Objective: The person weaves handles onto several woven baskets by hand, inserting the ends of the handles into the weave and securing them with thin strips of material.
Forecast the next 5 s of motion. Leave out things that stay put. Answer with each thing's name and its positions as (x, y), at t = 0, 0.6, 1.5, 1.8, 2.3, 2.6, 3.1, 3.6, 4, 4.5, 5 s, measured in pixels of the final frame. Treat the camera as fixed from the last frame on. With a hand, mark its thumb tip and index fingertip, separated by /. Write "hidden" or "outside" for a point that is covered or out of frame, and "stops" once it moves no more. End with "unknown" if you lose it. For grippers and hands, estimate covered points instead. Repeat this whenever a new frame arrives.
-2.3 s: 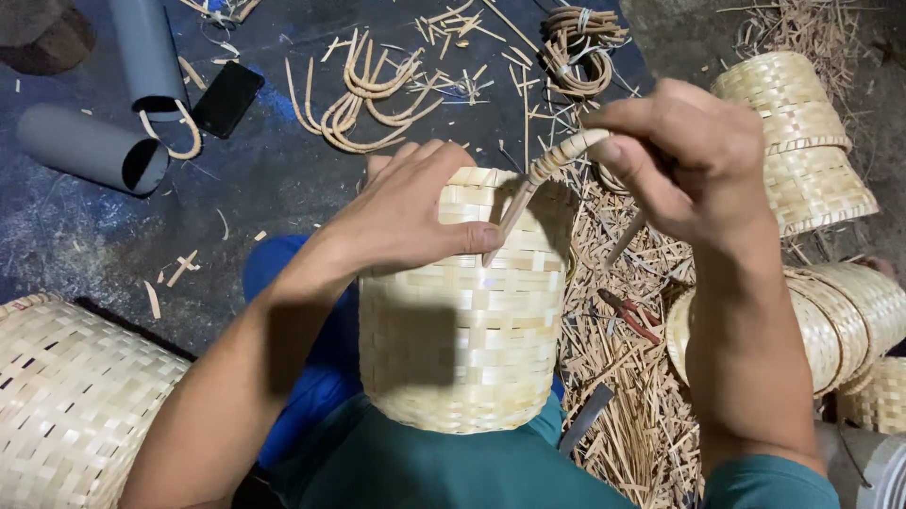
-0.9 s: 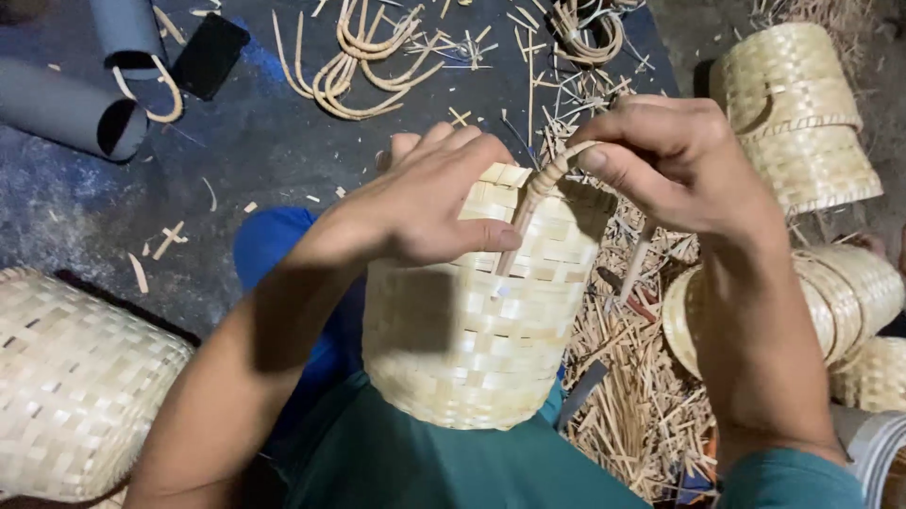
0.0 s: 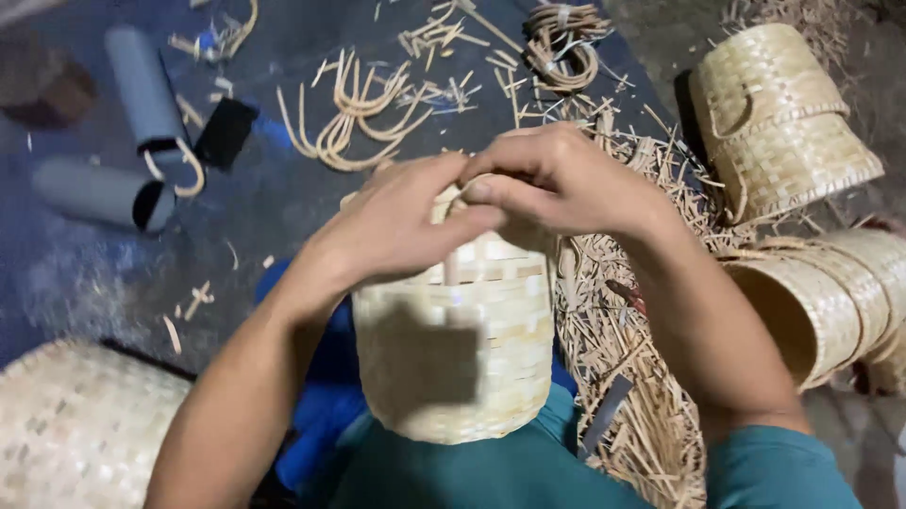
woven bamboo basket: (453, 318) (432, 296) (440, 305) (454, 311) (452, 316) (441, 308) (441, 315) (439, 326) (447, 315) (464, 300) (467, 299)
U-shaped wrapped rattan handle: (464, 189) (420, 155) (417, 169) (391, 173) (372, 185) (376, 186) (390, 189) (422, 200) (399, 201) (406, 215) (434, 162)
left hand: (486, 226)/(465, 194) (359, 150)/(362, 188) (353, 145)/(376, 182) (330, 140)/(379, 181) (320, 154)/(366, 196) (342, 157)/(371, 199) (351, 164)/(359, 203) (378, 245)/(385, 210) (372, 180)/(384, 196) (386, 152)/(393, 177) (385, 145)/(394, 172)
right hand: (487, 192)/(474, 175) (489, 244)/(447, 171) (451, 206)/(466, 198) (431, 199)/(452, 192) (426, 209)/(448, 197) (423, 221)/(444, 215) (423, 208)/(447, 206) (449, 229)/(468, 216) (412, 205)/(401, 197) (425, 215)/(432, 210) (465, 190)/(485, 185)

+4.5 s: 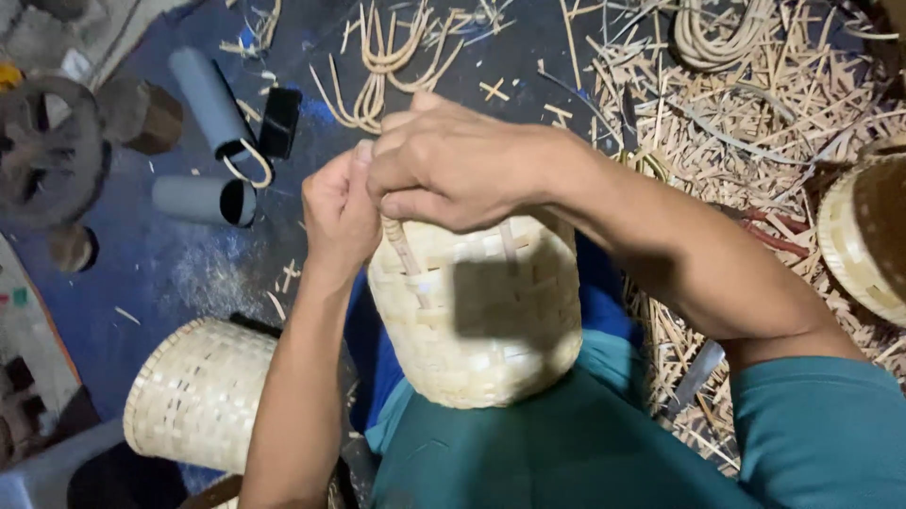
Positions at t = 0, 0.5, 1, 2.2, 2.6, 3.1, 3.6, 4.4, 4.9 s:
woven bamboo basket: (476, 283) (485, 279) (484, 277) (455, 257) (436, 288) (493, 230) (495, 217) (497, 212) (502, 231)
U-shaped wrapped rattan handle: (394, 212) (408, 148) (397, 161) (363, 197) (337, 213) (379, 257) (372, 220) (377, 208) (385, 221)
left hand: (362, 153)/(386, 172) (350, 150)/(387, 165) (395, 187)/(382, 173) (505, 322)/(467, 294) (331, 210)/(335, 202) (381, 280)/(365, 244) (432, 283)/(413, 221) (442, 267)/(423, 232) (451, 292)/(434, 271)
right hand: (396, 214)/(409, 203) (439, 171)/(471, 154) (429, 182)/(461, 177) (410, 218)/(443, 213) (493, 209)/(493, 187) (561, 197)/(561, 139) (553, 126)/(547, 109) (551, 119)/(546, 107) (575, 129)/(547, 111)

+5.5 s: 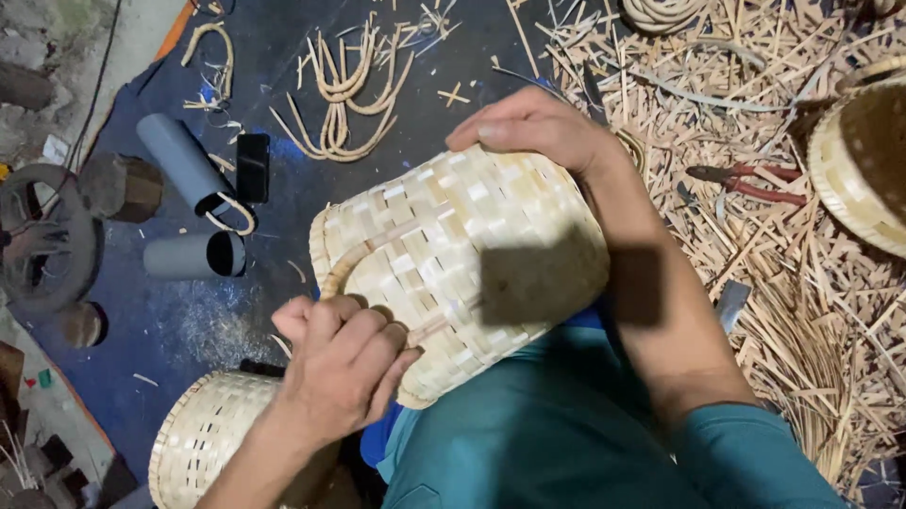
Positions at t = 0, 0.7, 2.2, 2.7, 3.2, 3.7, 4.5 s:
woven bamboo basket: (460, 269) (475, 280) (464, 261) (458, 207) (492, 160) (424, 246) outside
U-shaped wrapped rattan handle: (331, 287) (334, 347) (327, 342) (304, 303) (281, 273) hidden hidden
left hand: (412, 356)/(404, 335) (379, 341)/(336, 316) (247, 288)/(301, 247) (311, 294)/(329, 246) (273, 275)/(295, 222) (382, 206)/(404, 193) (374, 248)/(381, 248)
right hand: (482, 143)/(459, 146) (508, 196)/(477, 172) (481, 188)/(454, 172) (552, 94)/(511, 79) (570, 180)/(539, 163) (513, 232)/(499, 197) outside

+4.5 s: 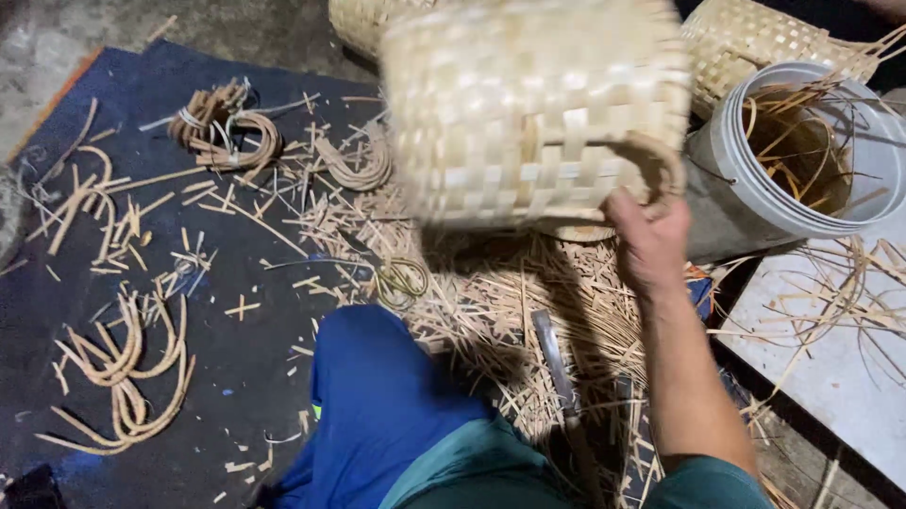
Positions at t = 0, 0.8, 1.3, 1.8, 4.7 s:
woven bamboo basket: (538, 113) (492, 251) (530, 265) (547, 355) (547, 355)
left hand: (240, 465)/(247, 460) (247, 465)/(251, 464) (251, 472)/(254, 472) outside outside
right hand: (608, 196)/(631, 149) (592, 320)/(597, 270) (632, 261)/(628, 244) (597, 162)/(581, 164) (231, 335)/(237, 318)

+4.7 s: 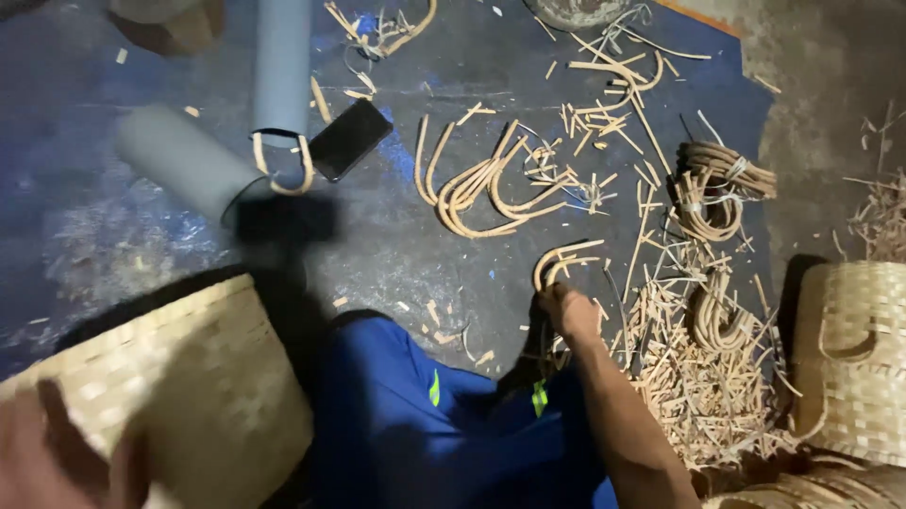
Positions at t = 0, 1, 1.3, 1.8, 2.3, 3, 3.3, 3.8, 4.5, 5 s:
woven bamboo basket: (163, 403) (395, 355) (543, 440) outside outside outside outside outside outside outside
U-shaped wrapped rattan handle: (541, 269) (700, 473) outside outside outside outside outside outside outside outside
U-shaped wrapped rattan handle: (552, 276) (578, 355) stops
left hand: (132, 416)/(53, 395) (189, 384)/(249, 345) (381, 360)/(418, 352) (401, 395)/(402, 362) (405, 399)/(397, 349) (504, 398)/(474, 388) (557, 462)/(518, 439) outside outside outside
right hand: (543, 298)/(554, 295) (660, 495)/(646, 440) outside/(709, 471) outside outside outside outside outside outside outside

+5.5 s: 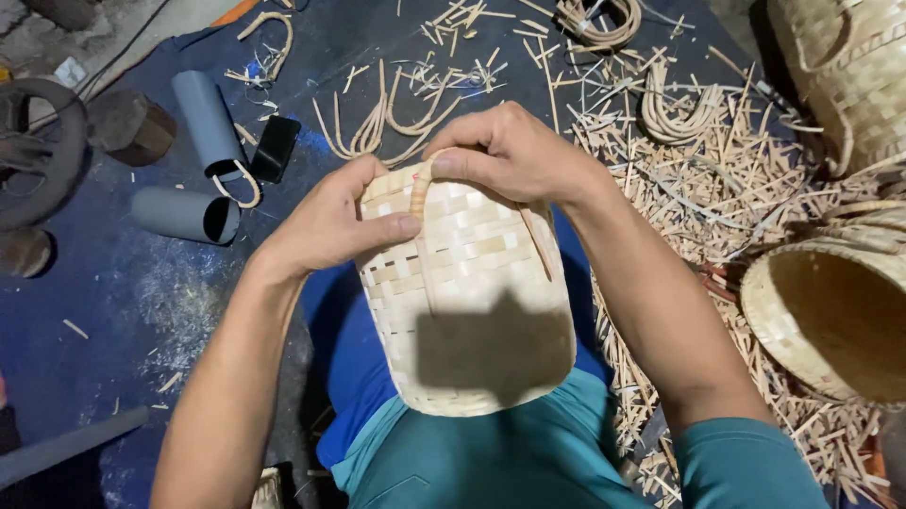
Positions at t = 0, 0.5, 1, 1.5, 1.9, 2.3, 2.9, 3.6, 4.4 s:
woven bamboo basket: (467, 290) (467, 286) (481, 290) (468, 293) (467, 291) (451, 297) (454, 308) (454, 303) (470, 301)
U-shaped wrapped rattan handle: (430, 161) (425, 157) (446, 158) (449, 159) (454, 155) (459, 159) (498, 179) (489, 180) (478, 160)
left hand: (414, 227)/(394, 201) (413, 219)/(392, 194) (428, 228)/(406, 192) (429, 230)/(399, 196) (432, 226)/(404, 197) (437, 231)/(402, 201) (453, 240)/(434, 193) (443, 255)/(429, 195) (442, 240)/(421, 197)
right hand: (438, 166)/(431, 159) (438, 157)/(426, 152) (456, 163)/(445, 151) (454, 162)/(444, 155) (458, 158)/(450, 156) (474, 159)/(461, 154) (513, 175)/(500, 164) (501, 183)/(485, 163) (484, 163)/(476, 150)

